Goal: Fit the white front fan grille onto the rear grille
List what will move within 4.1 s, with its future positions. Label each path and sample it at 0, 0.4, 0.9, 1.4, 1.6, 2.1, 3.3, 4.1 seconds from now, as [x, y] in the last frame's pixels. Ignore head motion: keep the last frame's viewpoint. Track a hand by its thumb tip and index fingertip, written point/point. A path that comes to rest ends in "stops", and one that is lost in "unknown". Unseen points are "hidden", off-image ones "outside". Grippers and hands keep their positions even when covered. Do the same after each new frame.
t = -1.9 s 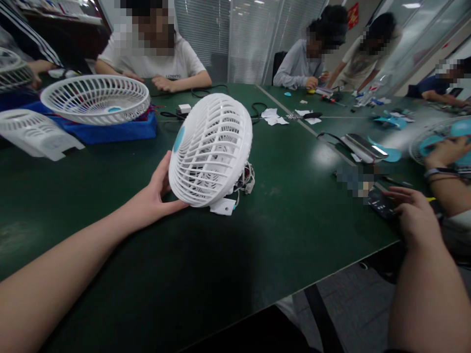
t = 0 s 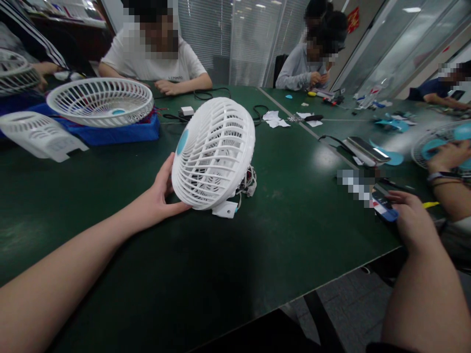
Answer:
white front fan grille with blue center: [210, 153] [210, 154] [210, 154] [213, 152] [211, 155] [190, 141] [193, 140] [196, 146]
white rear fan grille with motor: [230, 164] [230, 165] [230, 165] [232, 163] [228, 164] [206, 149] [205, 145] [209, 151]
smartphone: [374, 198] [370, 196] [372, 194] [351, 183] [340, 178] stops
left hand: [193, 204]/[173, 153] [194, 203]/[173, 153] [194, 203]/[173, 153] [196, 202]/[174, 151] [192, 200]/[172, 153] [181, 189]/[155, 146] [167, 185]/[154, 147] [199, 198]/[161, 141]
right hand: [391, 207]/[387, 194] [375, 203]/[376, 192] [369, 205]/[380, 189] unknown

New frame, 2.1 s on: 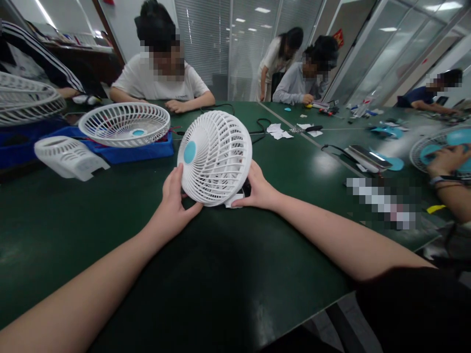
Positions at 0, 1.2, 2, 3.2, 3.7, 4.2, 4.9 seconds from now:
white front fan grille with blue center: [213, 158] [214, 157] [220, 163] [221, 163] [219, 159] [211, 158] [167, 141]
left hand: [204, 203]/[182, 163] [192, 199]/[181, 165] [224, 211]/[192, 161] [212, 212]/[219, 191] [213, 212]/[231, 203] [206, 206]/[212, 204] [183, 192]/[184, 182]
right hand: [233, 208]/[238, 158] [235, 199]/[237, 177] [233, 207]/[238, 180] stops

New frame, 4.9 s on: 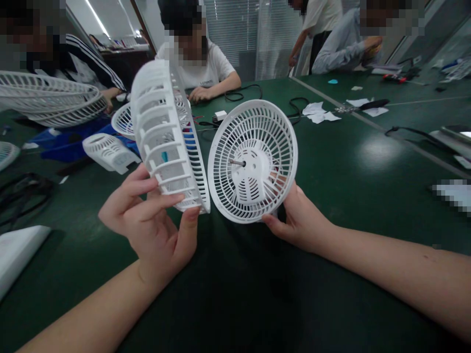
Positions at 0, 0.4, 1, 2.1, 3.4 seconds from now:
white front fan grille with blue center: [168, 137] [197, 150] [232, 155] [243, 158] [244, 159]
left hand: [192, 200]/[189, 192] [211, 214]/[208, 212] [225, 217]/[228, 223] [233, 219]/[215, 174] [206, 190]/[199, 165]
right hand: [259, 214]/[261, 180] [258, 214]/[261, 181] [259, 214]/[262, 185] [266, 220]/[292, 177] [267, 216]/[285, 175]

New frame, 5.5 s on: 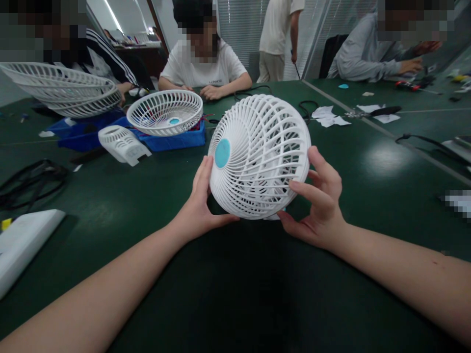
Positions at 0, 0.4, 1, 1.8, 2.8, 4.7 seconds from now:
white front fan grille with blue center: [258, 157] [256, 157] [257, 160] [257, 158] [284, 160] [384, 113]
white rear fan grille with motor: [266, 161] [265, 162] [264, 164] [264, 162] [291, 164] [388, 118]
right hand: [279, 210]/[291, 183] [279, 211]/[289, 188] [279, 213]/[282, 209] [263, 221]/[283, 210] [293, 220]/[302, 204] [359, 145]/[396, 132]

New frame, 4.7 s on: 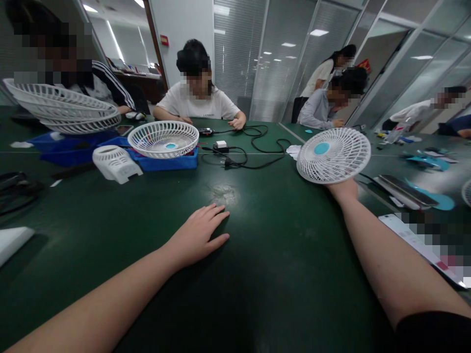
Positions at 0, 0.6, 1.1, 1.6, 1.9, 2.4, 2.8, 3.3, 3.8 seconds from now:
white front fan grille with blue center: [333, 156] [339, 157] [345, 158] [296, 167] [286, 174] [284, 180] [269, 180] [260, 264] [257, 293]
white rear fan grille with motor: [336, 160] [342, 161] [348, 162] [350, 162] [347, 162] [338, 160] [304, 161] [261, 180] [249, 188]
left hand: [228, 237]/[230, 213] [229, 236]/[229, 214] [228, 235]/[230, 213] [229, 236]/[230, 214] [229, 237]/[230, 214] [228, 237]/[230, 215] [211, 203]/[214, 196] [220, 220]/[227, 203] [223, 233]/[239, 221]

